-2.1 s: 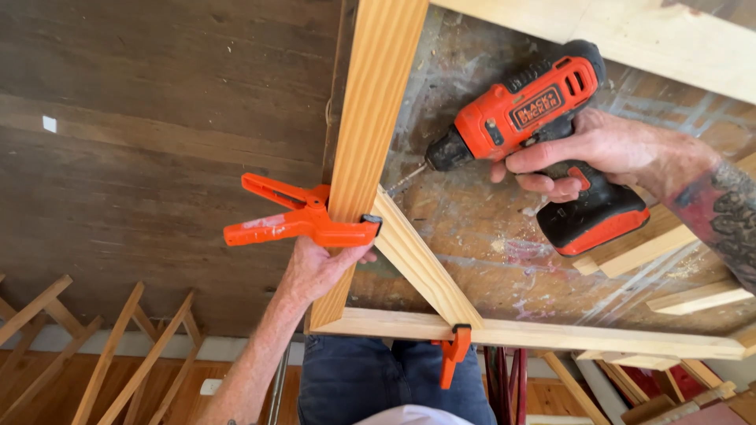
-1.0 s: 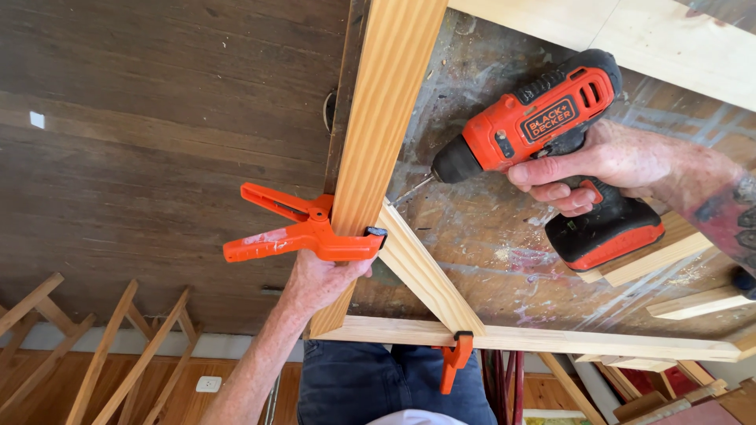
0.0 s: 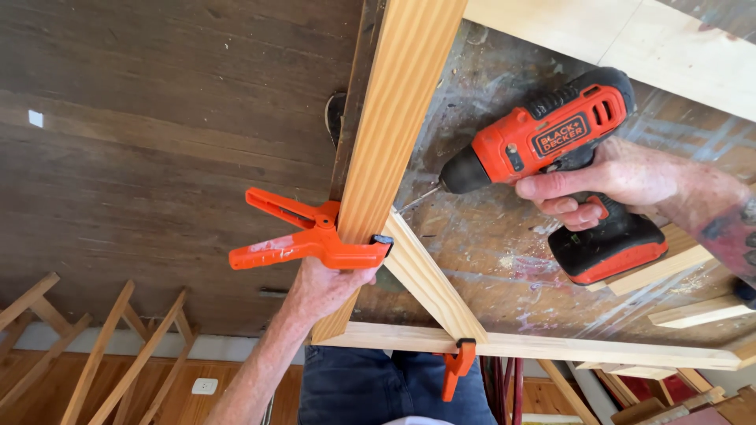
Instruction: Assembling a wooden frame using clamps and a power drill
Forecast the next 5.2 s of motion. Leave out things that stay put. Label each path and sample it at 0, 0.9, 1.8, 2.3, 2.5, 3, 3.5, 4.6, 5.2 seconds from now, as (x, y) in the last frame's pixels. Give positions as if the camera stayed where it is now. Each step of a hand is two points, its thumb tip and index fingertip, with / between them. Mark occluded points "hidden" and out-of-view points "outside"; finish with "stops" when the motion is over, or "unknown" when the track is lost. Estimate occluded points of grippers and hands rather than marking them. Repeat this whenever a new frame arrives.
orange and black cordless drill: (559, 146) (550, 150) (541, 158) (534, 161) (531, 161) (531, 163) (525, 170) (512, 178) (513, 178)
left hand: (377, 264)/(378, 261) (379, 264)/(384, 254) (382, 264)/(385, 255) (386, 258)/(380, 257) (385, 261)/(381, 256) (385, 264)/(389, 252) (388, 250)/(322, 169) (383, 249)/(309, 167) (382, 248)/(306, 166)
right hand: (526, 196)/(546, 198) (520, 198)/(528, 198) (510, 206)/(524, 208) (503, 207)/(523, 208) (502, 207)/(522, 208) (501, 211)/(505, 212) (496, 216)/(509, 216) (483, 222)/(508, 222) (482, 224)/(505, 223)

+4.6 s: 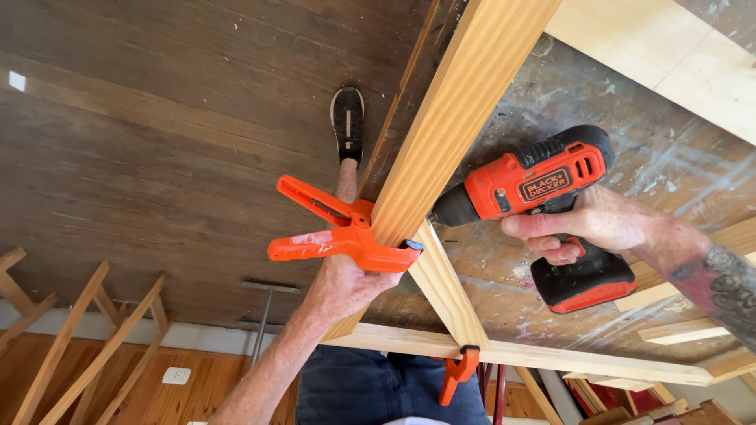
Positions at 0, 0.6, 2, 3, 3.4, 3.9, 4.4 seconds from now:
orange and black cordless drill: (543, 192) (544, 193) (544, 192) (547, 186) (555, 184) (567, 180) (677, 171)
left hand: (414, 253)/(344, 165) (413, 252)/(342, 163) (413, 254)/(400, 240) (409, 258)/(357, 174) (407, 262)/(388, 222) (407, 260)/(358, 177) (406, 264)/(371, 209)
right hand: (511, 233)/(535, 236) (509, 235)/(531, 236) (512, 231)/(539, 234) (521, 226)/(532, 228) (528, 224)/(526, 224) (538, 220)/(548, 225) (623, 219)/(605, 224)

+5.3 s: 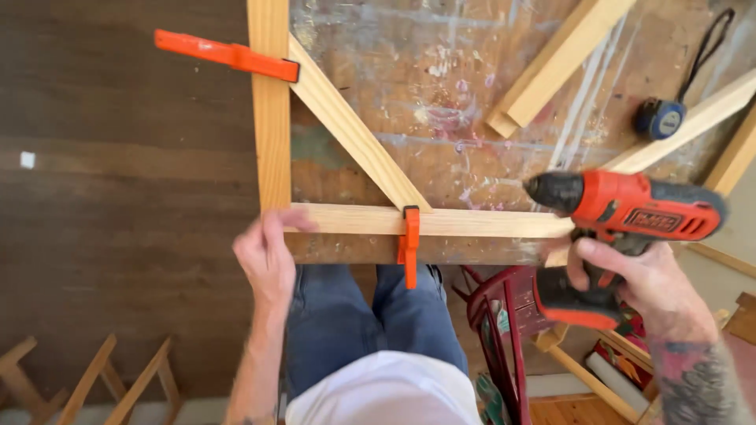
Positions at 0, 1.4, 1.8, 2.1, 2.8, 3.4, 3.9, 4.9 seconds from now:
orange and black cordless drill: (632, 222) (509, 140) (546, 86) (577, 33) (515, 134) (507, 152) (503, 164) (527, 157)
clamped pine frame with diagonal brace: (352, 130) (405, 147) (395, 148) (387, 153) (397, 155) (398, 146) (396, 147) (387, 165)
left hand: (276, 212)/(302, 211) (462, 203)/(433, 200) (458, 204)/(438, 199) (458, 213)/(441, 203) (439, 210)/(426, 201) (457, 210)/(427, 200) (454, 208)/(428, 199) (440, 207)/(422, 201)
right hand: (579, 242)/(560, 237) (511, 166)/(499, 165) (541, 121)/(526, 117) (565, 70)/(551, 58) (518, 156)/(504, 157) (503, 175)/(488, 176) (499, 186)/(484, 187) (522, 180)/(508, 179)

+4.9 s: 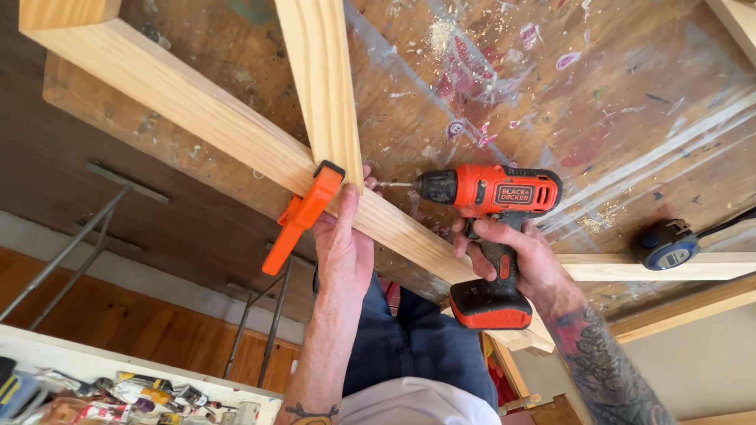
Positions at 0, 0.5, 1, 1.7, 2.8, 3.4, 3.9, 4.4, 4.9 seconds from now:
clamped pine frame with diagonal brace: (324, 83) (316, 84) (320, 85) (320, 86) (321, 88) (320, 88) (321, 87) (314, 81) (277, 68)
left hand: (356, 188)/(341, 164) (353, 188)/(340, 165) (350, 189)/(347, 171) (350, 194)/(348, 174) (347, 201)/(338, 187) (353, 200)/(344, 182) (351, 199)/(330, 179) (362, 197)/(344, 177) (397, 210)/(350, 190)
right hand: (477, 225)/(460, 211) (475, 223)/(457, 208) (478, 224)/(457, 223) (476, 224)/(484, 238) (484, 225)/(476, 231) (475, 226)/(472, 233) (473, 225)/(474, 234) (474, 224)/(474, 233) (471, 228)/(444, 220)

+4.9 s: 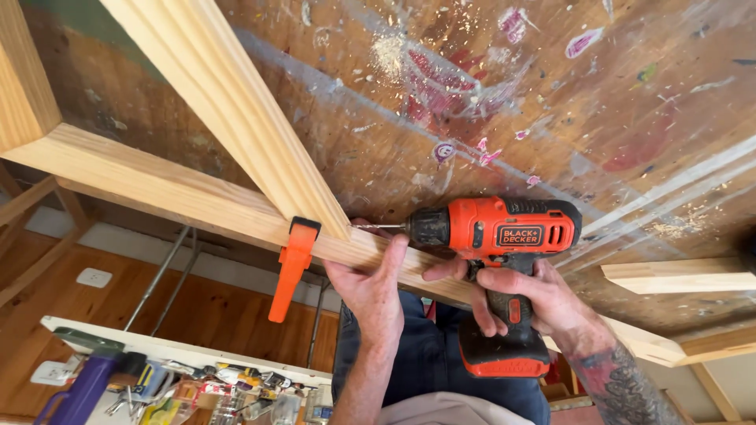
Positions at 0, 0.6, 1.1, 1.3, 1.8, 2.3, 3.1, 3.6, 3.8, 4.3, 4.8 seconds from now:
orange and black cordless drill: (506, 240) (505, 240) (511, 240) (511, 235) (510, 242) (512, 239) (517, 242) stops
clamped pine frame with diagonal brace: (242, 112) (240, 116) (257, 119) (270, 111) (263, 118) (265, 119) (262, 116) (272, 112) (277, 110) (272, 112) (286, 107)
left hand: (403, 239)/(349, 223) (409, 241)/(343, 223) (404, 235)/(340, 220) (380, 237)/(347, 222) (406, 231)/(339, 215) (415, 240)/(337, 216) (405, 230)/(337, 219) (391, 232)/(352, 229) stops
right hand: (478, 273)/(447, 261) (482, 275)/(457, 264) (482, 280)/(459, 269) (483, 277)/(466, 269) (485, 283)/(462, 274) (486, 281)/(462, 273) (487, 279)/(463, 272) (487, 279)/(474, 280) stops

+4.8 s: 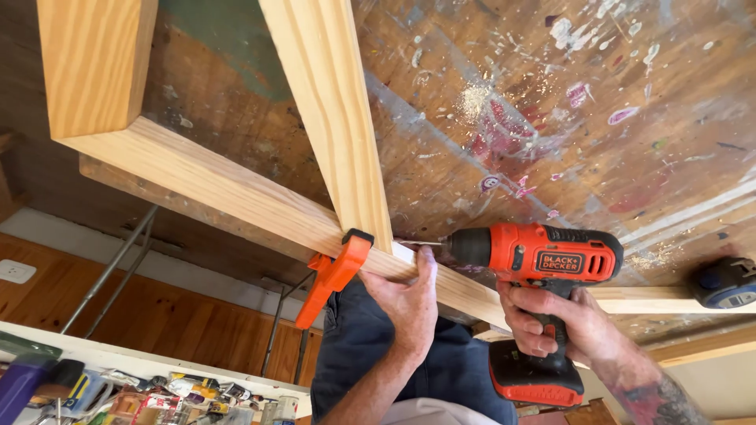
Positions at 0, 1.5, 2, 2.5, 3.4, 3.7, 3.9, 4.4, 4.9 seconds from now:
orange and black cordless drill: (547, 263) (543, 256) (531, 254) (537, 252) (528, 249) (519, 251) (516, 245) (507, 248) (497, 248)
clamped pine frame with diagonal brace: (334, 120) (355, 115) (340, 116) (346, 105) (333, 97) (339, 102) (332, 94) stops
left hand: (424, 247)/(373, 236) (423, 247)/(369, 236) (431, 278)/(387, 241) (324, 244)/(318, 190) (300, 190)/(284, 208) (299, 189)/(286, 207) (296, 190)/(284, 210) stops
right hand: (515, 297)/(503, 297) (515, 293)/(502, 291) (505, 288)/(491, 290) (518, 282)/(490, 282) (496, 279)/(492, 282) (486, 279)/(495, 292) (486, 279)/(500, 294) (476, 279)/(488, 290) (467, 278)/(477, 289)

